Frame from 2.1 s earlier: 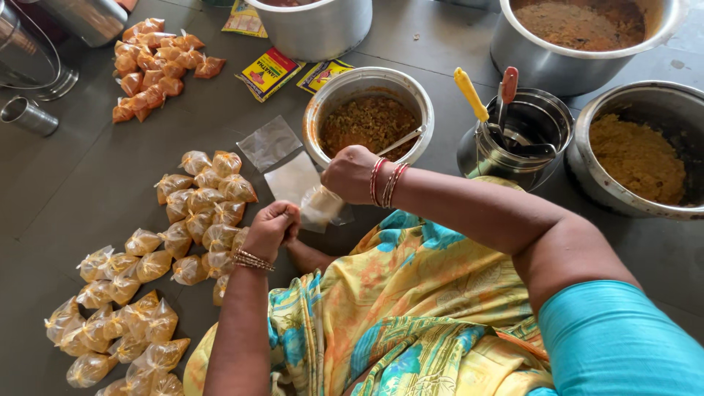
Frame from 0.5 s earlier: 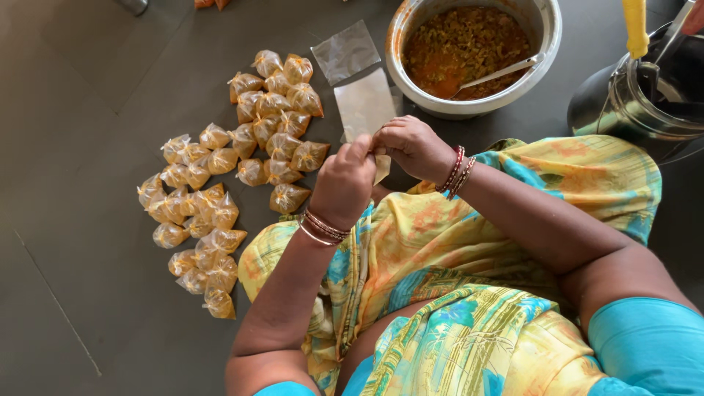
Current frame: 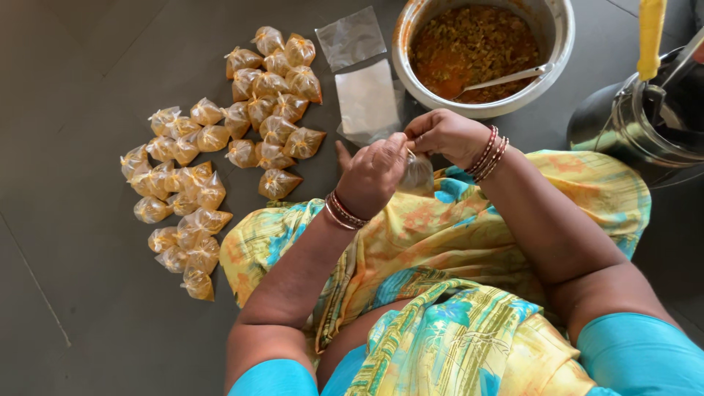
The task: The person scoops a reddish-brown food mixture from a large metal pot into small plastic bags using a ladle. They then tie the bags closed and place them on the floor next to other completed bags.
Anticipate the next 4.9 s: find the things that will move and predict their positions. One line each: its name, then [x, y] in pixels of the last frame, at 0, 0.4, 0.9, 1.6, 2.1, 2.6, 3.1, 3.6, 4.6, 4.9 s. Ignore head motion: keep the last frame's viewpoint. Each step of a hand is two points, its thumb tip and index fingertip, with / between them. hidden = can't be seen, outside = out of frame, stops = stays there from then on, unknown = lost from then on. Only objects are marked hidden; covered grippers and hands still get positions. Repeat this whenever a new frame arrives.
small clear plastic bag of curry: [415, 173] [393, 153] [391, 168] [389, 165] [379, 161] [392, 159] [402, 160] [413, 169] [411, 182] [402, 175]
left hand: [404, 153]/[400, 146] [386, 143]/[390, 144] [389, 155]/[390, 151] [386, 156]/[380, 156] [375, 145]/[368, 149] [379, 157]/[385, 162] [401, 163]/[393, 160] [404, 157]/[409, 145] [400, 162]/[397, 153] [386, 157]/[382, 152]
right hand: [410, 146]/[402, 147] [406, 133]/[406, 126] [399, 157]/[405, 152] [396, 158]/[406, 154] [389, 170]/[396, 167] [392, 176]/[394, 169] [408, 163]/[407, 153] [410, 153]/[409, 144] [396, 155]/[401, 162] [390, 147]/[389, 143]

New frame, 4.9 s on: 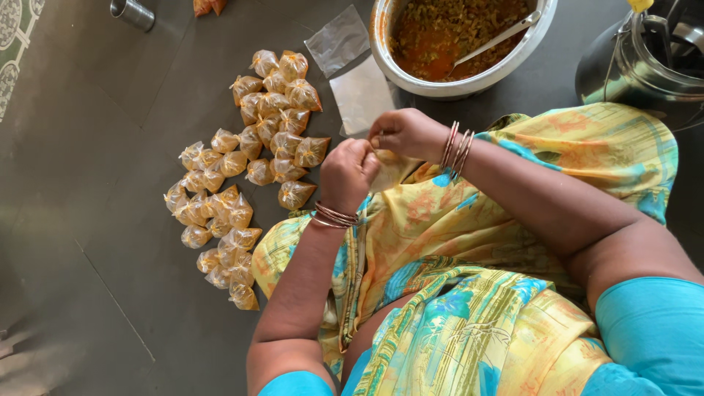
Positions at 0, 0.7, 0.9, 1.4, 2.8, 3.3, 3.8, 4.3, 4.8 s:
small clear plastic bag of curry: [393, 168] [367, 166] [371, 161] [372, 173] [374, 170] [375, 177] [382, 175] [368, 173] [373, 172]
left hand: [374, 154]/[369, 151] [361, 147]/[366, 142] [367, 152]/[367, 150] [357, 154]/[363, 153] [365, 154]/[360, 151] [370, 158]/[364, 158] [370, 156]/[363, 148] [365, 151]/[370, 151] [371, 157]/[371, 155]
right hand: [375, 144]/[374, 140] [375, 156]/[370, 147] [375, 160]/[375, 151] [372, 142]/[373, 137] [374, 157]/[362, 128] [376, 153]/[367, 132] [378, 153]/[371, 128] [369, 157]/[355, 143] [374, 164]/[354, 149]

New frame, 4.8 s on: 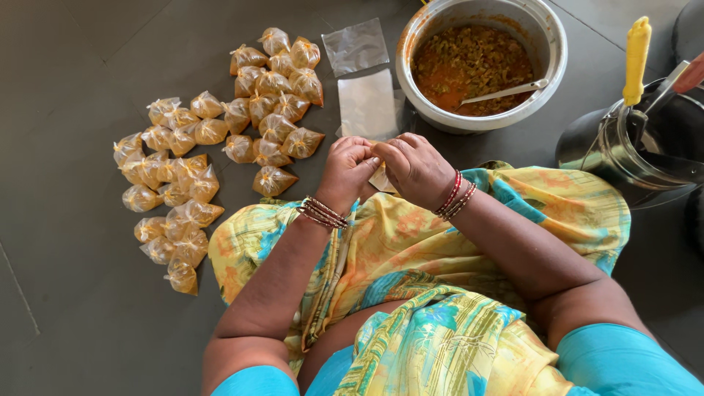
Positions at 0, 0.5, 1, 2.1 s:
left hand: [379, 160]/[378, 159] [370, 164]/[369, 158] [365, 167]/[364, 165] [361, 167]/[364, 167]
right hand: [386, 166]/[375, 146] [375, 156]/[373, 144] [371, 172]/[368, 163] [368, 162]/[360, 151]

